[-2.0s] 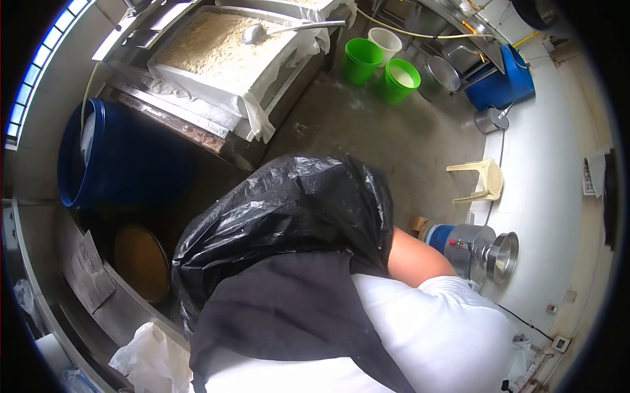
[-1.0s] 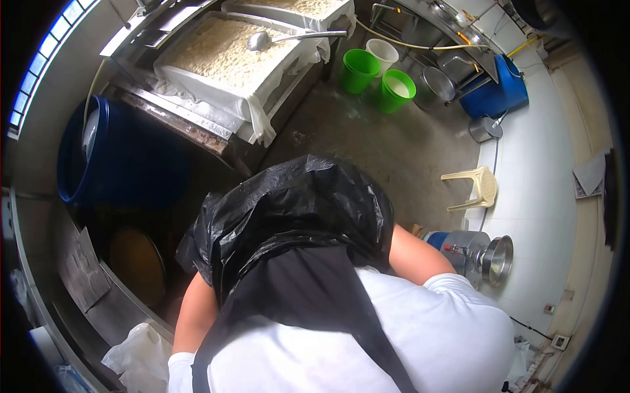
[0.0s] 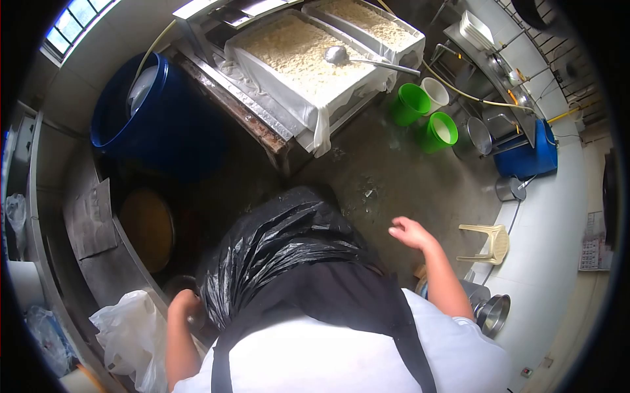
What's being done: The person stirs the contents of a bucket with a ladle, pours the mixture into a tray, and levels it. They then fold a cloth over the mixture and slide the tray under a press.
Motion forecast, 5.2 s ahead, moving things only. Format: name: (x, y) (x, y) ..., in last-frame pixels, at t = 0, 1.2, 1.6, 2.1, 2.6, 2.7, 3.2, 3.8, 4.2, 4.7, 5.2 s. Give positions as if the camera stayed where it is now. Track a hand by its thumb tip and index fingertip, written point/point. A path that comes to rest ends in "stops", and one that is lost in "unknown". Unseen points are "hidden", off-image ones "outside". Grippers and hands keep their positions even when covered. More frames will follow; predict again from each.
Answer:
long-handled metal ladle: (366, 62) (366, 62) (366, 62) (366, 62) (366, 62) (366, 62) (366, 62) (366, 62) (367, 60) (399, 27) (408, 157)
left hand: (205, 293)/(200, 293) (253, 289)/(257, 284) (242, 293)/(246, 293) (203, 340)/(244, 318) unknown
right hand: (391, 229)/(394, 221) (349, 261)/(339, 254) (356, 258)/(343, 250) (371, 285)/(339, 258) unknown

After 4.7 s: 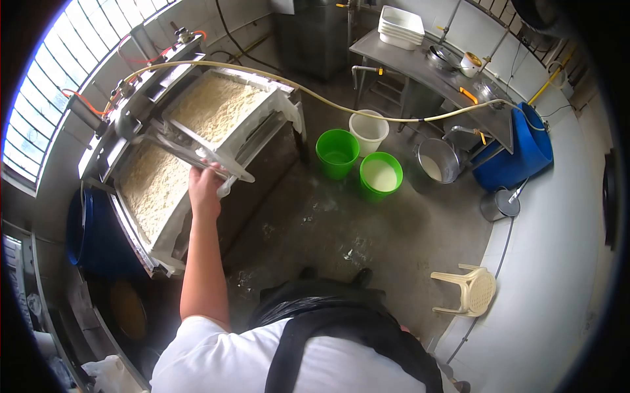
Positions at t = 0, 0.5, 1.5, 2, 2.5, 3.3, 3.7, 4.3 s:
long-handled metal ladle: (167, 146) (303, 242) (375, 157) (380, 168) (384, 173) (379, 176) (386, 178) (319, 219)
left hand: (214, 165)/(209, 158) (296, 260)/(294, 264) (381, 160)/(374, 163) (392, 169)/(389, 173) (396, 171)/(391, 176) (391, 181)/(384, 181) (386, 187)/(382, 188) (342, 224)/(339, 229)
right hand: (391, 324)/(393, 325) (446, 284)/(445, 288) (453, 111)/(454, 108) (431, 89)/(431, 78) (434, 90)/(431, 80) (431, 90)/(431, 79) (430, 90)/(430, 79) (432, 113)/(434, 113)

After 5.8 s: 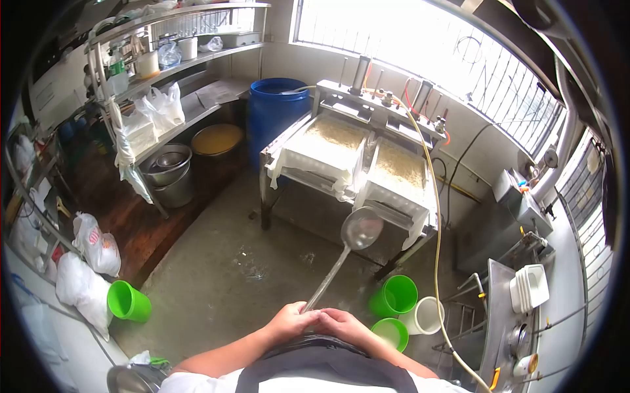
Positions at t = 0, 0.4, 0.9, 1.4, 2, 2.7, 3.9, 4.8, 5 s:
long-handled metal ladle: (342, 259) (323, 251) (332, 268) (332, 273) (333, 268) (331, 273) (343, 269) (355, 271) (354, 270)
left hand: (320, 309)/(316, 313) (303, 298)/(302, 301) (306, 305)/(309, 309) (310, 305)/(310, 313) (307, 308)/(312, 309) (309, 309)/(310, 312) (316, 308)/(320, 310) stops
right hand: (321, 314)/(313, 313) (304, 292)/(292, 291) (305, 295)/(295, 298) (309, 297)/(299, 300) (308, 294)/(301, 294) (308, 296)/(302, 296) (313, 296)/(306, 298) (321, 296)/(315, 298) (319, 296)/(313, 298)

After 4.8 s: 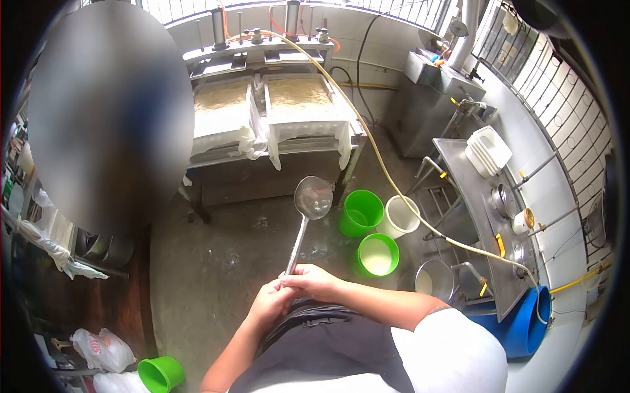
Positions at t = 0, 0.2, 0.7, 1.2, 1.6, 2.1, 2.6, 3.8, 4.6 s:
long-handled metal ladle: (301, 231) (299, 231) (294, 233) (292, 237) (281, 251) (271, 253) (276, 249) (254, 248) (221, 170)
left hand: (293, 286)/(295, 289) (291, 287)/(293, 289) (289, 290)/(291, 290) (289, 290)/(295, 285) (282, 295)/(289, 288) (277, 295)/(283, 286) (276, 294)/(281, 293) (256, 295)/(257, 300) (226, 224)/(229, 220)
right hand: (283, 276)/(280, 280) (281, 277)/(278, 282) (278, 279)/(276, 284) (279, 279)/(275, 284) (277, 281)/(272, 282) (269, 282)/(265, 285) (270, 280)/(266, 282) (246, 285)/(243, 287) (215, 212)/(212, 216)

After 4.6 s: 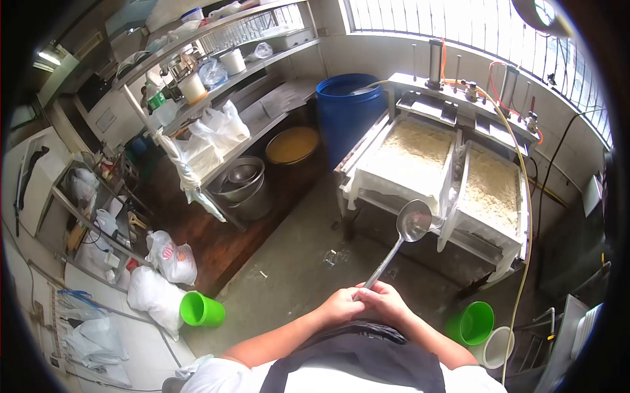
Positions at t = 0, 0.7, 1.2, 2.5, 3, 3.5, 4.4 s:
long-handled metal ladle: (394, 251) (454, 243) (446, 226) (448, 245) (457, 246) (463, 261) (452, 249)
left hand: (364, 303)/(370, 300) (417, 276)/(420, 278) (411, 255)/(413, 258) (408, 267)/(408, 269) (420, 217)/(417, 225) (439, 203)/(438, 207) (428, 210)/(427, 214)
right hand: (363, 289)/(358, 287) (420, 262)/(415, 259) (411, 244)/(407, 242) (412, 252)/(407, 249) (426, 255)/(423, 254) (432, 266)/(430, 264) (425, 257)/(421, 257)

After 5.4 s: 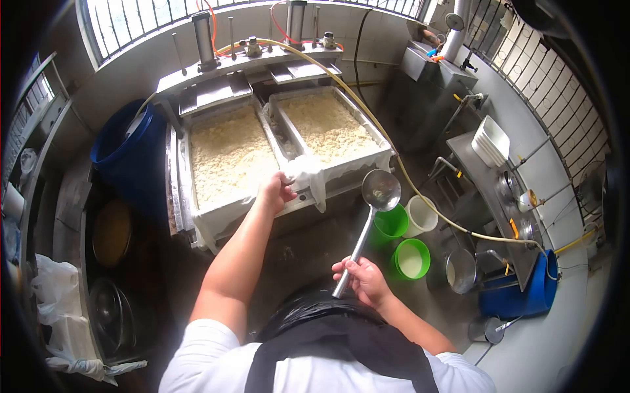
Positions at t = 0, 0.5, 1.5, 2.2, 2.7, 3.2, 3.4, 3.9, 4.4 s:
long-handled metal ladle: (365, 231) (364, 243) (425, 268) (379, 267) (435, 245) (432, 251) (425, 246) (403, 265) (424, 258)
left hand: (280, 170)/(283, 171) (305, 189)/(304, 191) (405, 292)/(401, 293) (369, 277)/(367, 278) (432, 255)/(426, 253) (423, 251)/(424, 247) (418, 247)/(417, 244) (403, 272)/(402, 273) (422, 263)/(422, 264)
right hand: (348, 259)/(342, 261) (347, 273)/(340, 274) (441, 313)/(438, 308) (445, 339)/(443, 345) (455, 295)/(454, 298) (451, 299)/(450, 302) (446, 301)/(445, 304) (443, 296)/(441, 299) (440, 296)/(438, 299)

